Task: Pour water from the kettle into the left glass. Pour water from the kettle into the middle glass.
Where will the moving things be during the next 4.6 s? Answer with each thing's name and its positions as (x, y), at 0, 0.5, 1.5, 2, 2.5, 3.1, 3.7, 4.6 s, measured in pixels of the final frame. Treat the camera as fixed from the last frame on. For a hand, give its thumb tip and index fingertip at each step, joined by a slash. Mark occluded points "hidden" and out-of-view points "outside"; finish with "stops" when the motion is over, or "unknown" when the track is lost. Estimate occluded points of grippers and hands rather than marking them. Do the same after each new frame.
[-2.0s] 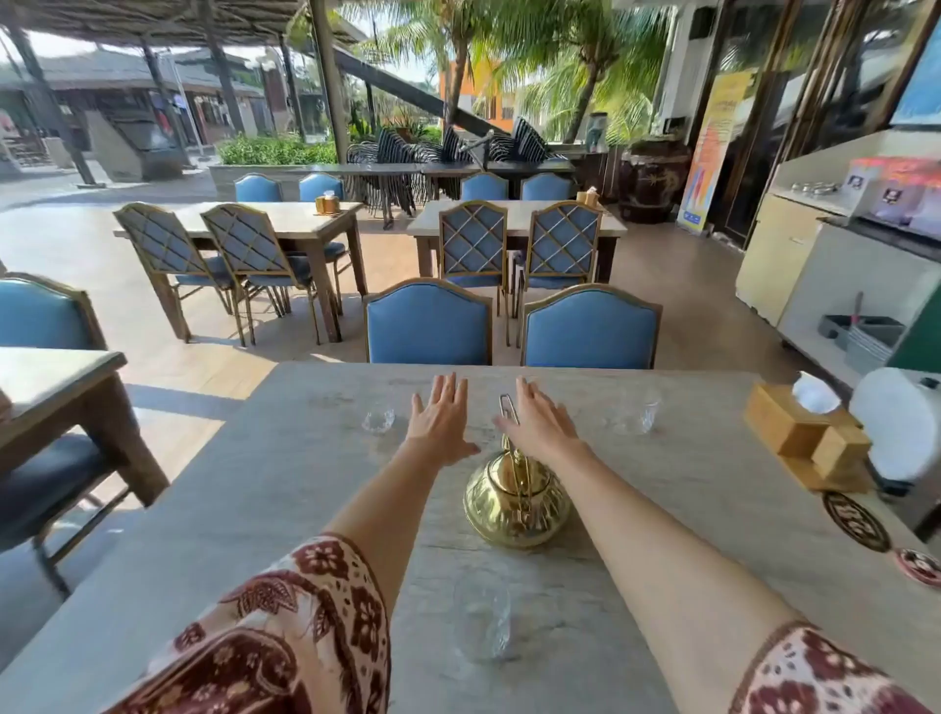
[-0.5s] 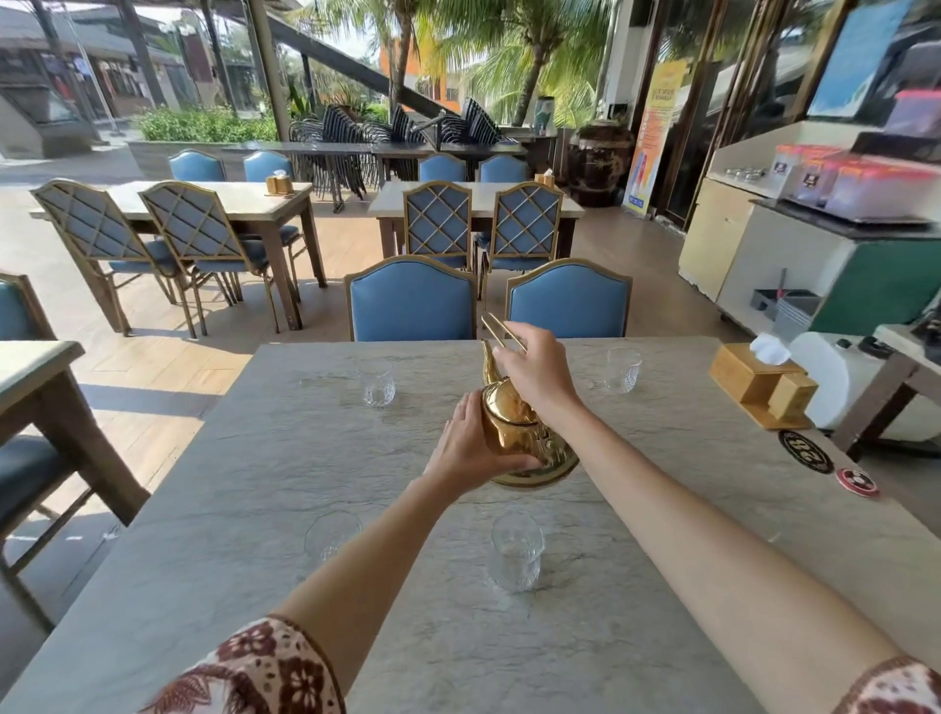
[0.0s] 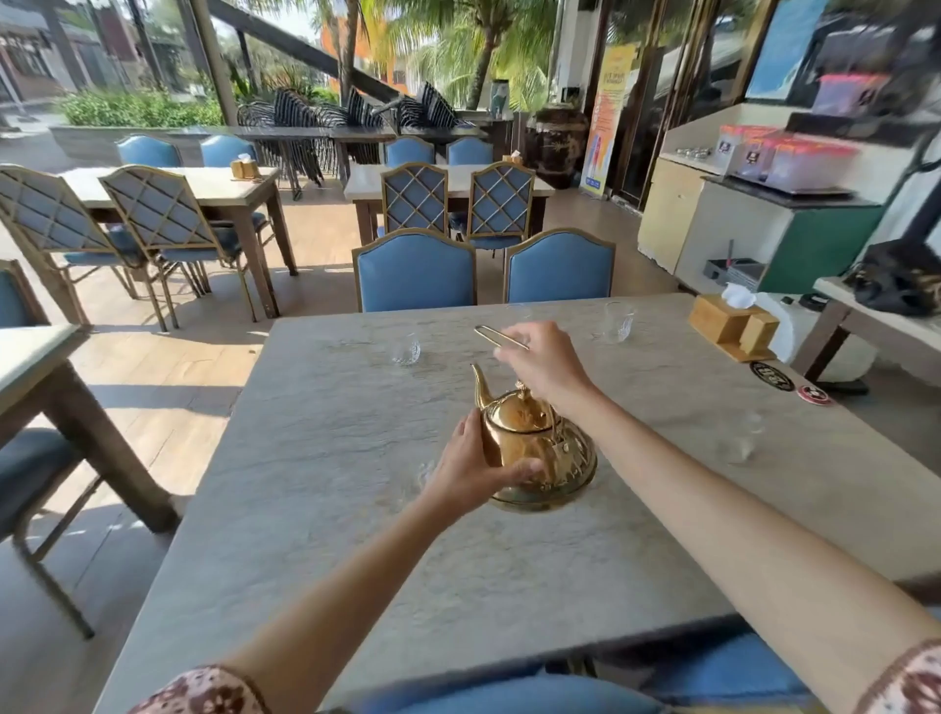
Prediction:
golden kettle: (532, 448) (496, 514) (496, 492) (510, 487) (507, 487) (512, 486) (499, 499) (652, 497)
left hand: (547, 463)/(490, 404) (515, 527)/(466, 512) (508, 484)/(480, 513) (515, 464)/(485, 494) (524, 457)/(473, 488) (522, 461)/(471, 488) (520, 479)/(459, 492) (699, 484)/(599, 474)
right hand: (502, 348)/(500, 349) (443, 413)/(444, 412) (416, 410)/(428, 415) (419, 411)/(426, 411) (415, 407)/(422, 406) (417, 407)/(424, 403) (418, 409)/(427, 406) (579, 389)/(582, 390)

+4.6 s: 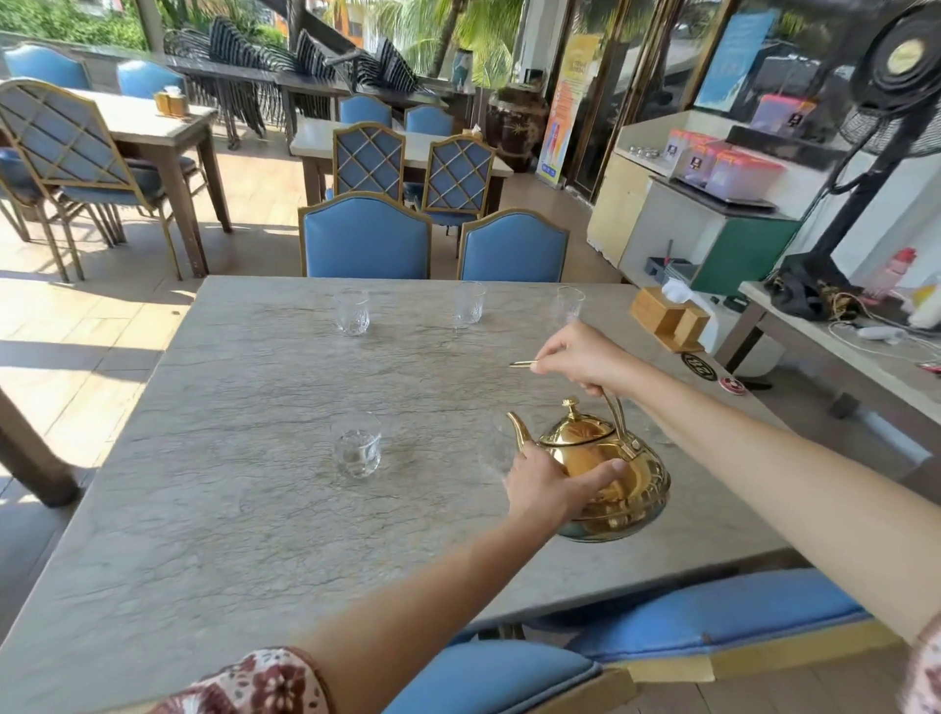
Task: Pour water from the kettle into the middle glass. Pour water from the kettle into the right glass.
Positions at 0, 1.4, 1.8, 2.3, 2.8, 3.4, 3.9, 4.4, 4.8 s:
golden kettle: (595, 471) (645, 418) (643, 416) (635, 422) (637, 449) (747, 429) (812, 444) (816, 425) (823, 414)
left hand: (641, 459)/(546, 450) (653, 389)/(587, 423) (650, 386)/(589, 425) (653, 386)/(590, 435) (652, 427)/(577, 443) (783, 426)/(684, 402) (828, 419)/(760, 434) (830, 395)/(764, 420) (830, 386)/(761, 411)
right hand: (533, 366)/(536, 368) (547, 361)/(549, 359) (541, 359)/(543, 356) (536, 361)/(539, 356) (559, 366)/(558, 367) (707, 324)/(705, 328) (735, 359)/(739, 365) (729, 354)/(729, 358) (730, 350)/(728, 352)

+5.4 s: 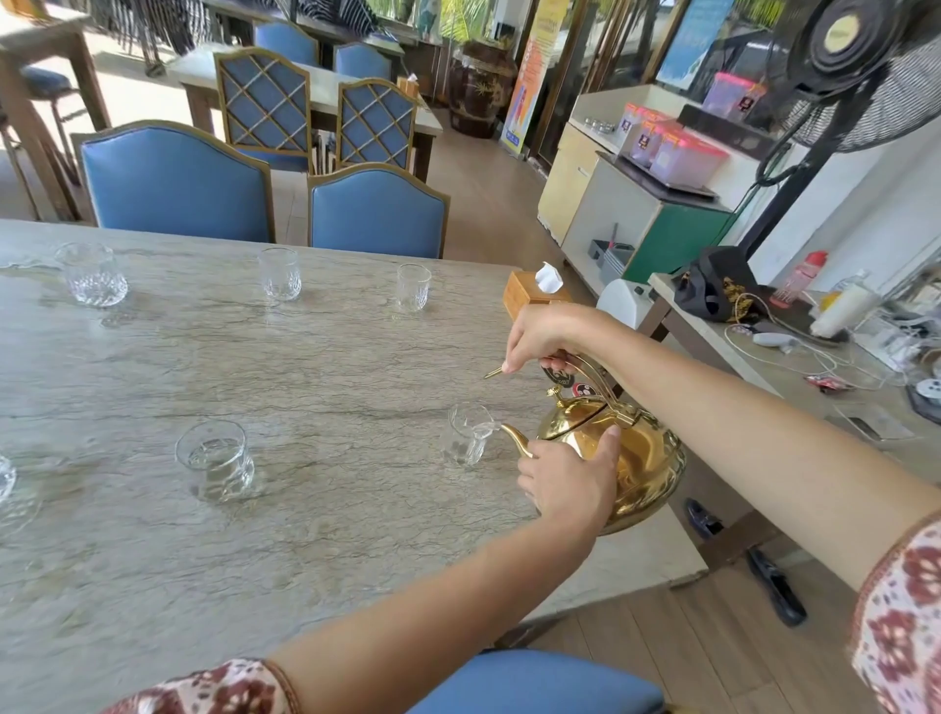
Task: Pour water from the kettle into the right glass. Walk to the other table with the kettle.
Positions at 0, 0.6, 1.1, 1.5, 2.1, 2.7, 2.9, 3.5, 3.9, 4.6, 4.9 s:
golden kettle: (610, 459) (609, 457) (589, 495) (741, 537) (851, 531) (760, 375) (726, 339) (617, 244) (552, 208) (511, 185) (505, 181)
left hand: (612, 424)/(545, 448) (611, 420)/(546, 442) (612, 499)/(528, 451) (749, 572)/(690, 476) (850, 558)/(796, 474) (762, 395)/(719, 350) (724, 355)/(684, 316) (619, 256)/(577, 237) (554, 219)/(518, 202) (515, 189)/(485, 195) (506, 188)/(493, 195)
right hand: (507, 367)/(515, 364) (505, 362)/(521, 359) (545, 384)/(549, 381) (754, 451)/(747, 465) (864, 462)/(862, 480) (760, 331)/(755, 336) (727, 299)/(721, 304) (611, 211)/(608, 218) (542, 181)/(540, 182) (506, 166)/(506, 166) (503, 156)/(504, 156)

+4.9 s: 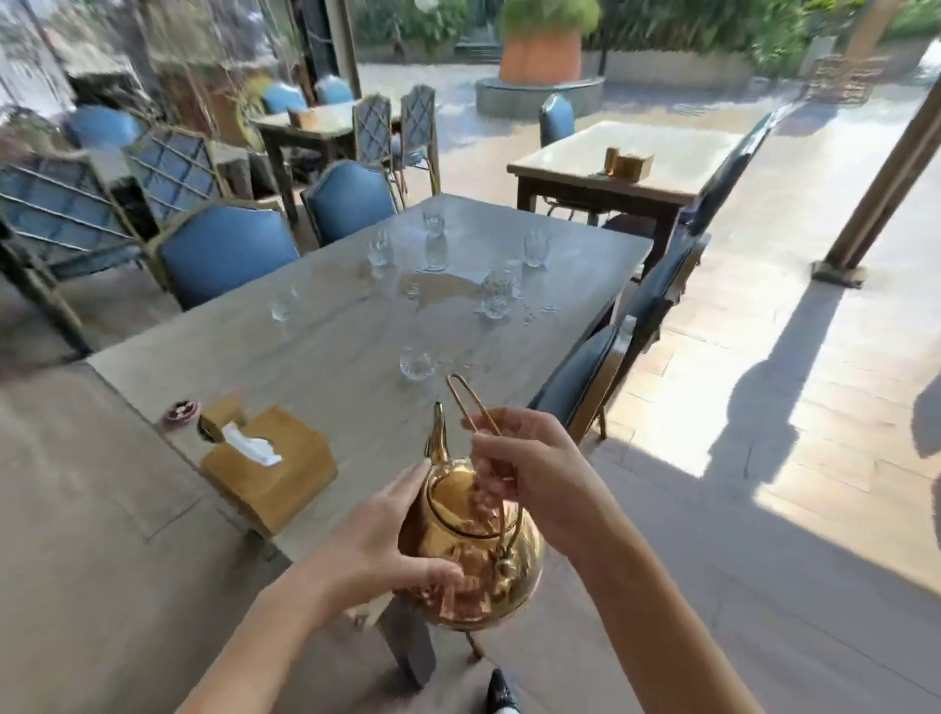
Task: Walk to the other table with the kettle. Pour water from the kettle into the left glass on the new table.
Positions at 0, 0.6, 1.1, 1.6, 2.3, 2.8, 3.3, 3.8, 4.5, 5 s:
golden kettle: (470, 542) (510, 349) (543, 301) (514, 295) (504, 267) (505, 257) (502, 250) (499, 256) (504, 286) (544, 247)
left hand: (469, 570)/(432, 445) (512, 366)/(457, 318) (560, 292)/(491, 303) (532, 282)/(481, 308) (502, 251)/(494, 291) (505, 245)/(488, 278) (507, 230)/(484, 279) (498, 247)/(497, 279) (522, 283)/(481, 298) (553, 238)/(509, 249)
right hand: (465, 441)/(458, 433) (491, 281)/(483, 281) (503, 253)/(501, 262) (439, 263)/(442, 267) (419, 270)/(431, 258) (421, 262)/(430, 253) (417, 257)/(429, 245) (410, 267)/(421, 248) (434, 263)/(442, 267) (480, 208)/(487, 214)

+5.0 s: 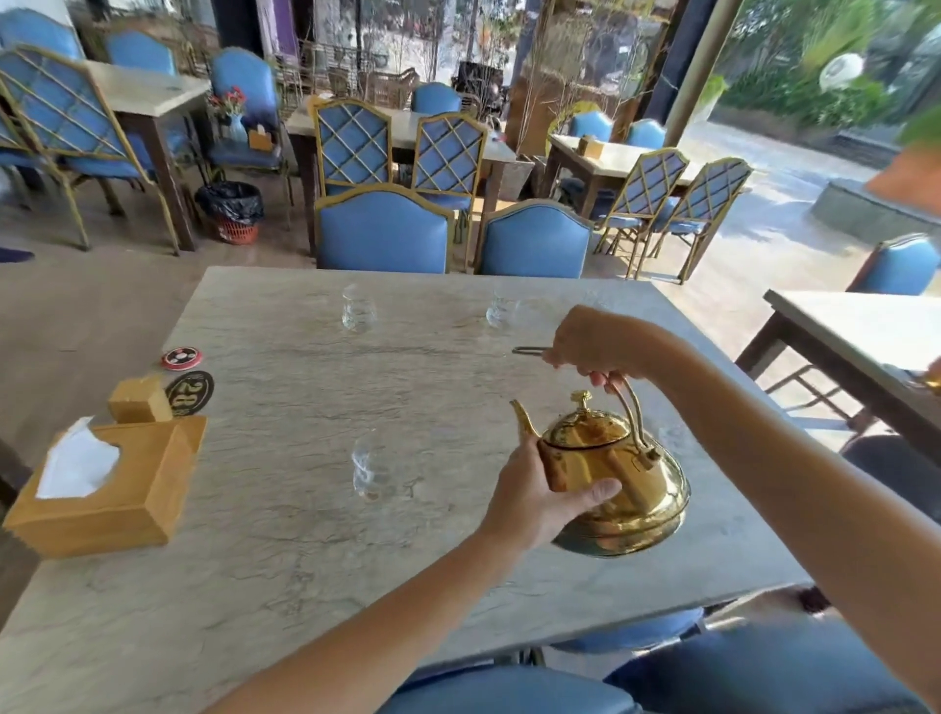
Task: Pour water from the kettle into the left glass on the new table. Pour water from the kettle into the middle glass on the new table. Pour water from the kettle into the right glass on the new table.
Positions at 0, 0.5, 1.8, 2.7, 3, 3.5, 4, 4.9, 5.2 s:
golden kettle: (607, 478) (716, 482) (724, 462) (734, 453) (733, 454) (715, 486) (772, 473) (870, 443) (862, 432)
left hand: (620, 481)/(560, 437) (727, 464)/(674, 471) (738, 442)/(680, 452) (736, 426)/(693, 448) (735, 424)/(692, 444) (730, 473)/(690, 479) (799, 466)/(692, 431) (904, 425)/(827, 433) (886, 413)/(822, 430)
right hand: (549, 356)/(562, 367) (615, 387)/(624, 398) (602, 387)/(612, 393) (606, 372)/(618, 377) (602, 368)/(616, 375) (613, 392)/(624, 402) (723, 355)/(734, 373) (768, 365)/(772, 375) (763, 360)/(766, 370)

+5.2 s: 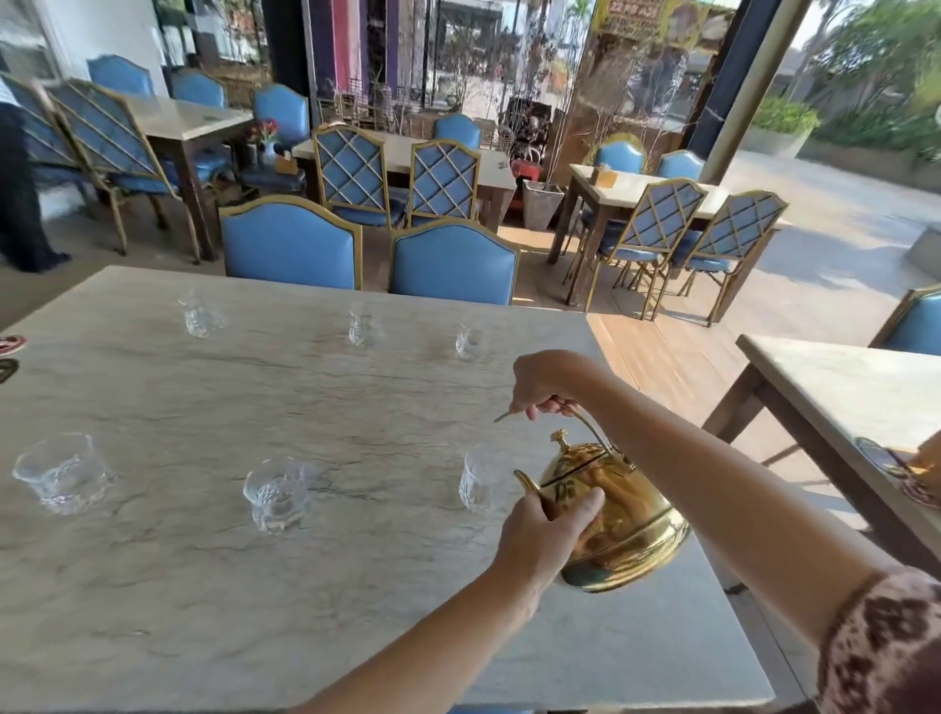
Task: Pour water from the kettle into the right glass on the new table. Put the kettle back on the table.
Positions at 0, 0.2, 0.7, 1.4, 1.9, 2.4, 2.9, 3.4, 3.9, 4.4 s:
golden kettle: (612, 514) (604, 503) (608, 490) (607, 476) (603, 478) (603, 482) (577, 552) (455, 510) (345, 393) (325, 396)
left hand: (606, 490)/(579, 503) (596, 479)/(575, 499) (597, 463)/(582, 489) (590, 453)/(588, 474) (586, 454)/(583, 476) (588, 460)/(581, 482) (581, 540)/(551, 518) (465, 533)/(437, 444) (337, 422)/(335, 353) (312, 426)/(316, 359)
right hand: (516, 404)/(533, 417) (505, 400)/(525, 411) (497, 399)/(518, 406) (494, 391)/(514, 394) (490, 395)/(510, 398) (496, 395)/(514, 400) (530, 422)/(544, 441) (445, 381)/(454, 393) (341, 322)/(339, 327) (318, 336)/(316, 333)

